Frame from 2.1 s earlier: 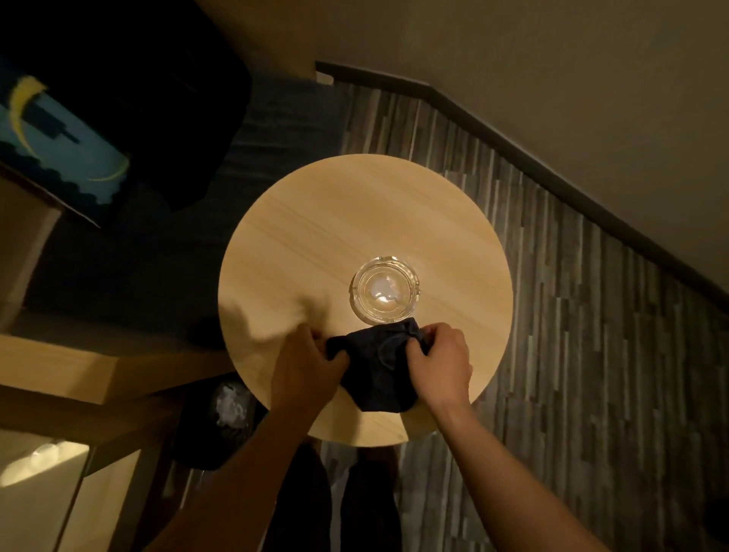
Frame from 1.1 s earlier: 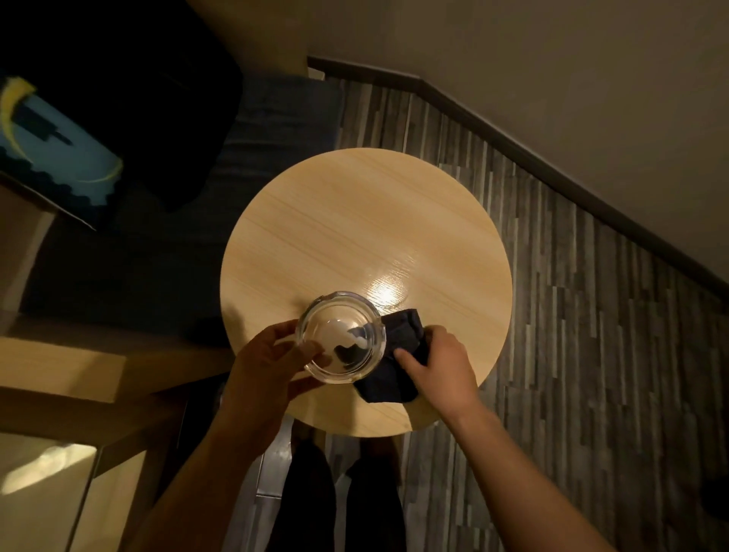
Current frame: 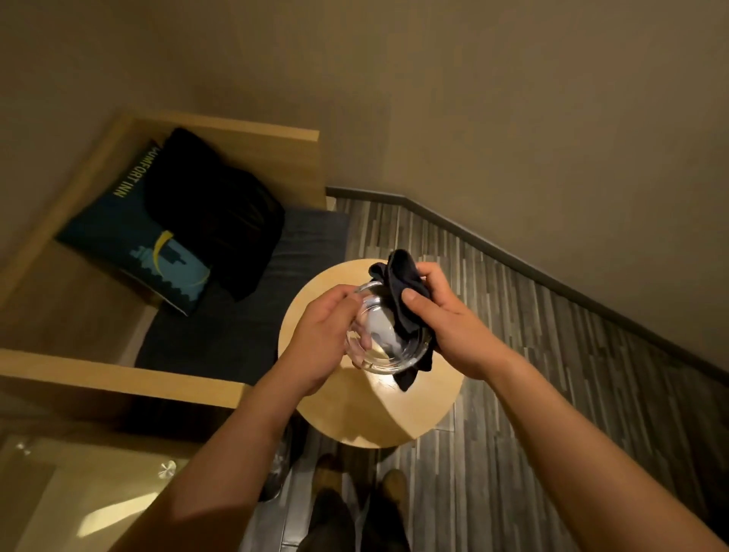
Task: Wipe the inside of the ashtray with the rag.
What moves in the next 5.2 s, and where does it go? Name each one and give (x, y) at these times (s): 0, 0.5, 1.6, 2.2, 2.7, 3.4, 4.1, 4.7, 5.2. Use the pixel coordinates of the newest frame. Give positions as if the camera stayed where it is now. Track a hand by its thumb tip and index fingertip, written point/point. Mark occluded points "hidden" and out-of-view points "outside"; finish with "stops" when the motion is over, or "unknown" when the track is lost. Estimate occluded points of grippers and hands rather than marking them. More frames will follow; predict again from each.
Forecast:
clear glass ashtray: (387, 330) (387, 299) (402, 297) (394, 295) (394, 313) (397, 315) (390, 331) (399, 342) (392, 338)
dark navy rag: (407, 310) (418, 336) (445, 310) (447, 257) (395, 306) (393, 316) (388, 339) (392, 345) (400, 355)
left hand: (359, 295)/(371, 310) (352, 284)/(361, 281) (370, 248)/(391, 280) (351, 271)/(372, 273) (355, 277)/(377, 276) (354, 303)/(376, 302) (349, 293)/(392, 305) (358, 323)/(401, 321) (364, 306)/(415, 296)
right hand: (401, 291)/(395, 279) (429, 295)/(431, 266) (444, 269)/(427, 255) (451, 276)/(444, 235) (418, 320)/(375, 287) (381, 373)/(375, 312) (404, 393)/(375, 341) (388, 393)/(370, 338) (425, 368)/(379, 335)

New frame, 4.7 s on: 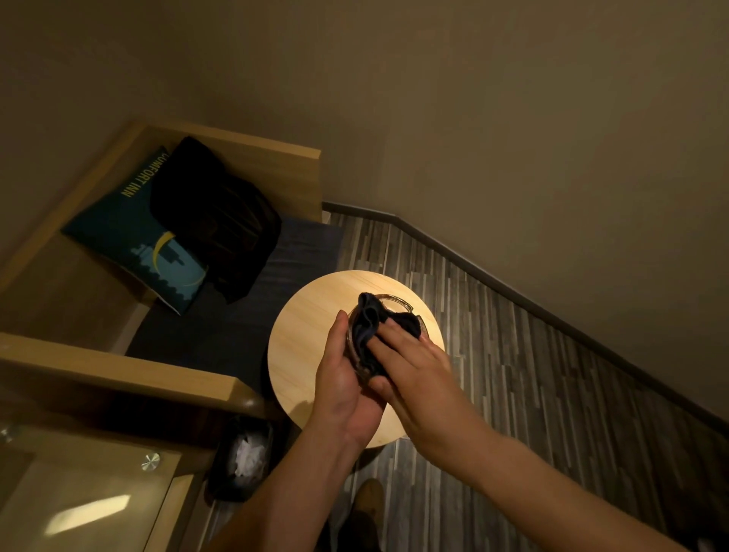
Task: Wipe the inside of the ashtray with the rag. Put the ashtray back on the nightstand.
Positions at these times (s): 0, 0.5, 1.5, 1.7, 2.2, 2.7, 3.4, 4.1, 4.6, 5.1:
clear glass ashtray: (385, 336) (379, 330) (380, 322) (376, 320) (367, 319) (353, 346) (320, 358) (316, 362) (318, 350) (274, 353)
dark navy rag: (379, 333) (385, 337) (385, 350) (380, 338) (364, 324) (346, 358) (389, 333) (356, 380) (347, 395) (347, 395)
left hand: (351, 317)/(388, 319) (357, 301)/(400, 296) (357, 300)/(400, 295) (356, 302)/(396, 293) (346, 301)/(379, 290) (329, 333)/(358, 325) (298, 343)/(324, 334) (295, 354)/(316, 337) (293, 342)/(313, 320) (228, 364)/(253, 360)
right hand: (373, 374)/(360, 330) (405, 351)/(369, 324) (386, 342)/(370, 309) (377, 329)/(371, 299) (368, 333)/(359, 288) (334, 375)/(335, 342) (395, 323)/(382, 310) (342, 383)/(343, 374) (346, 347)/(335, 349) (313, 338)/(296, 336)

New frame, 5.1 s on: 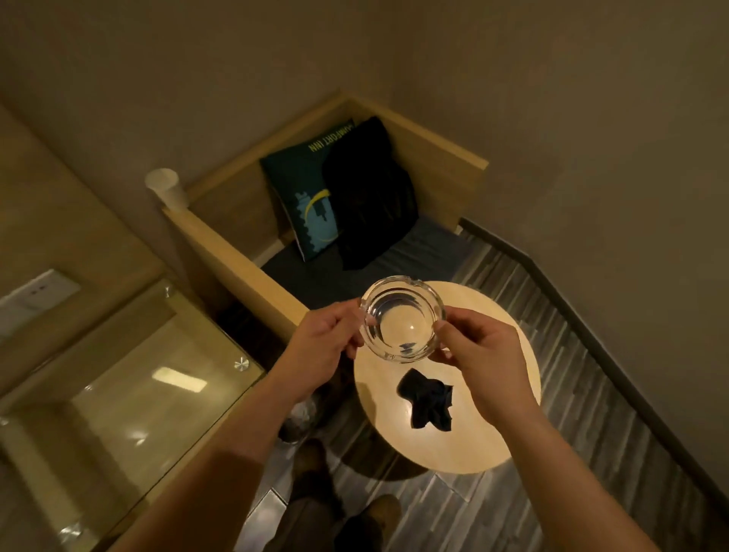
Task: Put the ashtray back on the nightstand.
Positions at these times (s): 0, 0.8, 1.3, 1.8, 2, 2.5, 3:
clear glass ashtray: (401, 319) (37, 328) outside outside outside (9, 408) (6, 407)
left hand: (360, 308)/(379, 316) outside/(5, 332) outside outside outside outside/(1, 423) outside
right hand: (442, 323)/(429, 313) (78, 315)/(76, 304) outside outside (15, 386)/outside (23, 392)/(24, 395) (27, 386)/(30, 390)

